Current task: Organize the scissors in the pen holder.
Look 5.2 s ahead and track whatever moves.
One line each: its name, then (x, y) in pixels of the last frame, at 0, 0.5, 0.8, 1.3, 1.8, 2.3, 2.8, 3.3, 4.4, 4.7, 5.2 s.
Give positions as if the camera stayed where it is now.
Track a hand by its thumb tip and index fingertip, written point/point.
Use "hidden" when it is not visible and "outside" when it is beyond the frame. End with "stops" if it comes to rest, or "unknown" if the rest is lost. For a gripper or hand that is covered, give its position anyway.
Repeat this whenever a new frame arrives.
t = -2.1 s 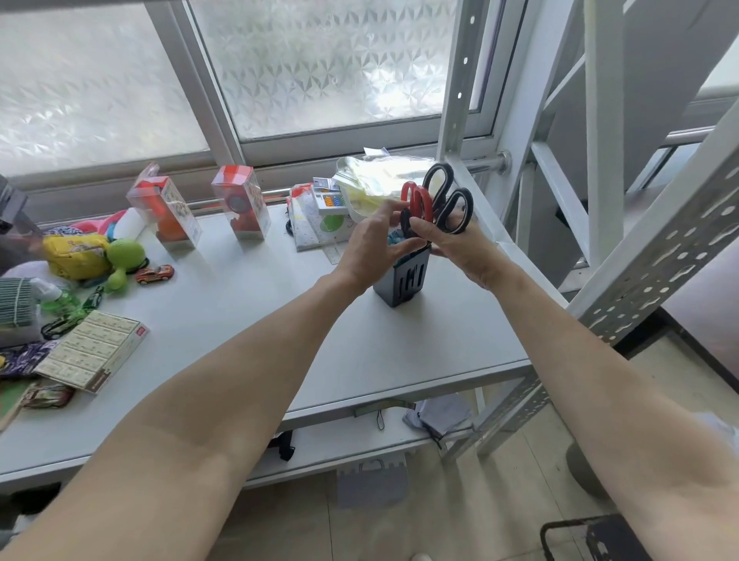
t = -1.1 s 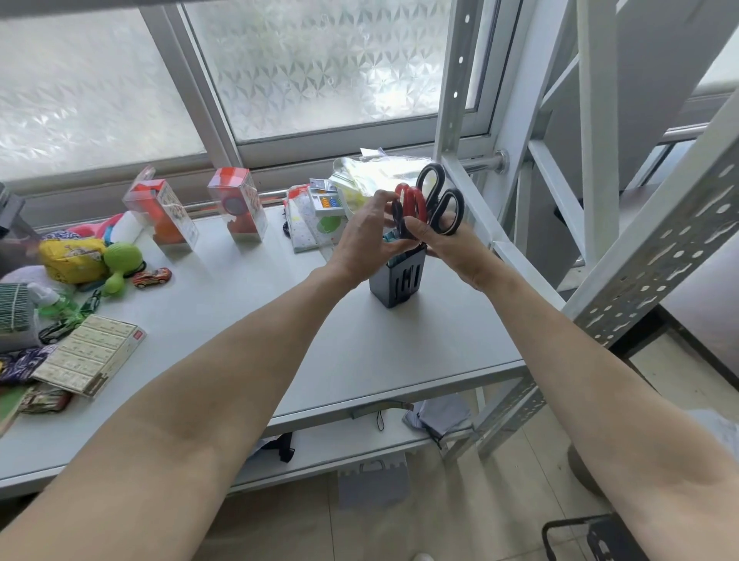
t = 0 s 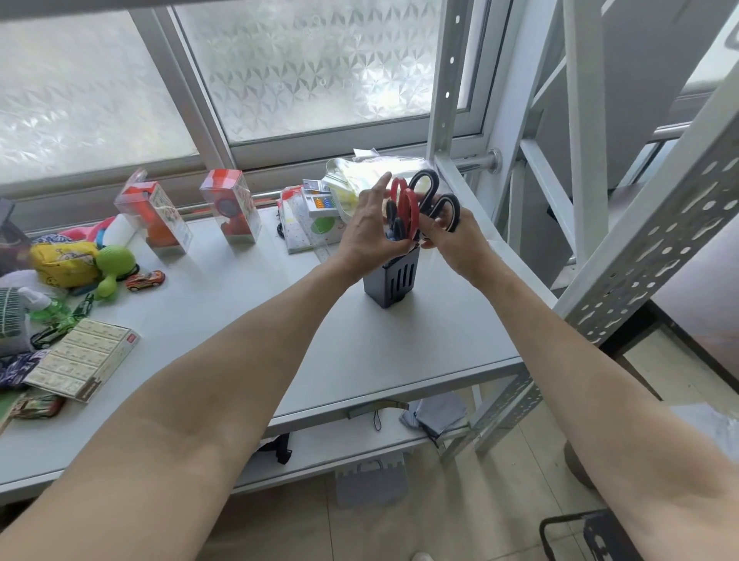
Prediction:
bunch of red and black scissors: (418, 208) (416, 212) (407, 215) (410, 210) (407, 209) (376, 211) (358, 216) (367, 235) stops
black slotted pen holder: (391, 278) (391, 278) (391, 278) (391, 282) (391, 280) (363, 279) (354, 283) stops
left hand: (414, 244)/(388, 174) (422, 253)/(404, 182) (420, 267)/(389, 186) (403, 266)/(391, 206) (395, 277)/(375, 226) (365, 275)/(354, 229) (356, 280)/(350, 237) (355, 281)/(349, 229) (357, 276)/(354, 230) (358, 279)/(357, 233) (356, 280)/(346, 233)
right hand: (411, 212)/(406, 201) (422, 201)/(403, 220) (407, 191)/(387, 211) (394, 209)/(386, 216) (384, 214)/(398, 205) (361, 238)/(388, 220) (354, 226)/(368, 218) (356, 224)/(363, 203) (363, 228)/(359, 212) (354, 226)/(360, 203) (339, 229)/(351, 203)

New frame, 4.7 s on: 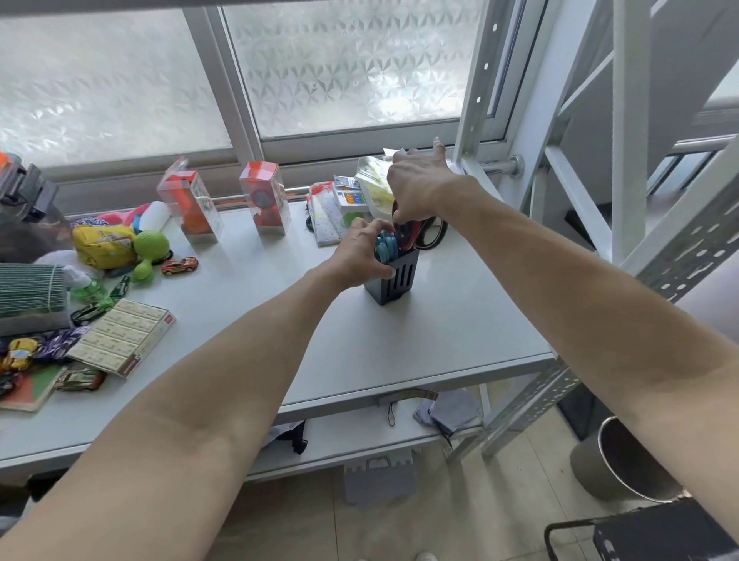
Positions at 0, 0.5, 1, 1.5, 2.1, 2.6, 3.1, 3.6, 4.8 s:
bunch of red and black scissors: (416, 230) (409, 232) (407, 226) (402, 220) (401, 218) (397, 205) (406, 213) (403, 214) (404, 204)
left hand: (392, 271)/(392, 227) (391, 271)/(382, 226) (391, 272)/(385, 225) (403, 260)/(384, 231) (404, 264)/(390, 229) (406, 261)/(394, 230) (405, 262)/(392, 224) (403, 262)/(392, 227) (400, 263)/(386, 191)
right hand: (394, 219)/(401, 197) (380, 221)/(391, 198) (384, 223)/(388, 205) (395, 247)/(401, 213) (388, 220)/(409, 201) (401, 210)/(413, 206) (406, 200)/(421, 193) (402, 202)/(418, 194) (400, 227)/(421, 208)

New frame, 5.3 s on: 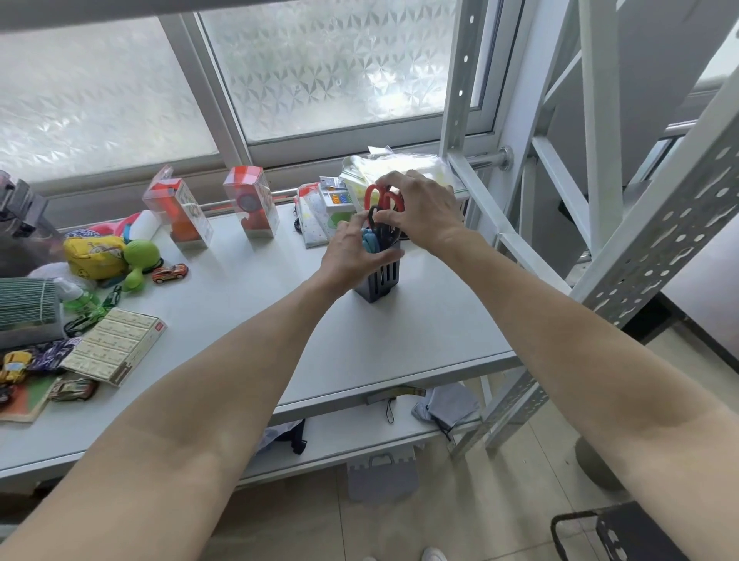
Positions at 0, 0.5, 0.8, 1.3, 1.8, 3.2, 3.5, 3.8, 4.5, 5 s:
bunch of red and black scissors: (385, 205) (383, 212) (384, 209) (387, 208) (390, 209) (381, 221) (387, 220) (386, 235) (390, 223) (393, 221)
left hand: (400, 253)/(370, 212) (392, 246)/(371, 204) (400, 244)/(374, 202) (402, 242)/(378, 212) (388, 252)/(367, 227) (387, 262)/(374, 234) (385, 261)/(368, 225) (386, 260)/(376, 228) (386, 259)/(373, 228) (388, 258)/(371, 211)
right hand: (375, 211)/(380, 181) (385, 191)/(379, 182) (370, 209)/(374, 191) (377, 188)/(382, 178) (388, 194)/(401, 177) (374, 210)/(385, 200) (361, 214)/(369, 195) (359, 226)/(375, 216) (376, 246)/(373, 207) (372, 244)/(363, 194)

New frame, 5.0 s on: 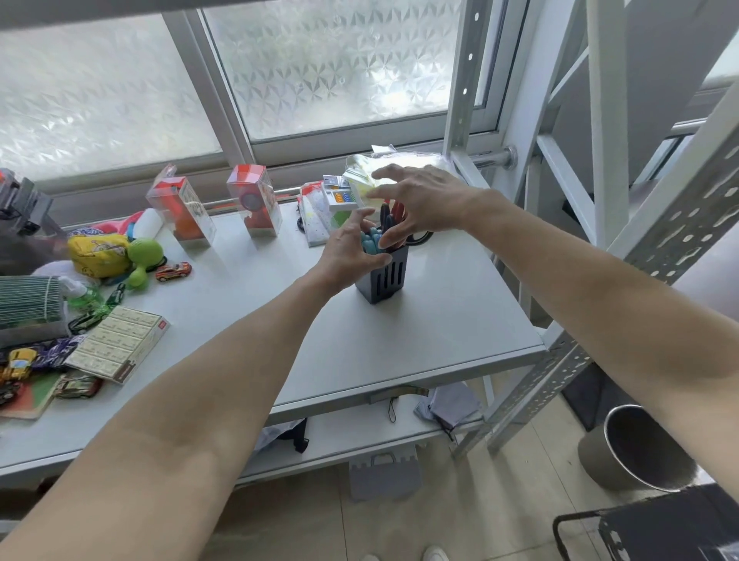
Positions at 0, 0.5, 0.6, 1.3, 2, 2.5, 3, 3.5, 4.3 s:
bunch of red and black scissors: (396, 220) (404, 214) (404, 214) (415, 218) (414, 214) stops
black slotted pen holder: (382, 274) (386, 272) (386, 272) (393, 277) stops
left hand: (391, 258)/(374, 210) (386, 273)/(349, 253) (389, 272)/(362, 263) (402, 258)/(371, 241) (394, 272)/(372, 243) (406, 263)/(372, 232) (409, 250)/(373, 235) (408, 231)/(387, 223) (384, 281)/(379, 269)
right hand: (376, 243)/(366, 193) (416, 275)/(411, 260) (402, 283)/(395, 258) (405, 255)/(427, 187) (400, 202)/(412, 186) (390, 207)/(396, 205) (393, 229)/(397, 215) (408, 207)/(384, 221) (437, 256)/(405, 258)

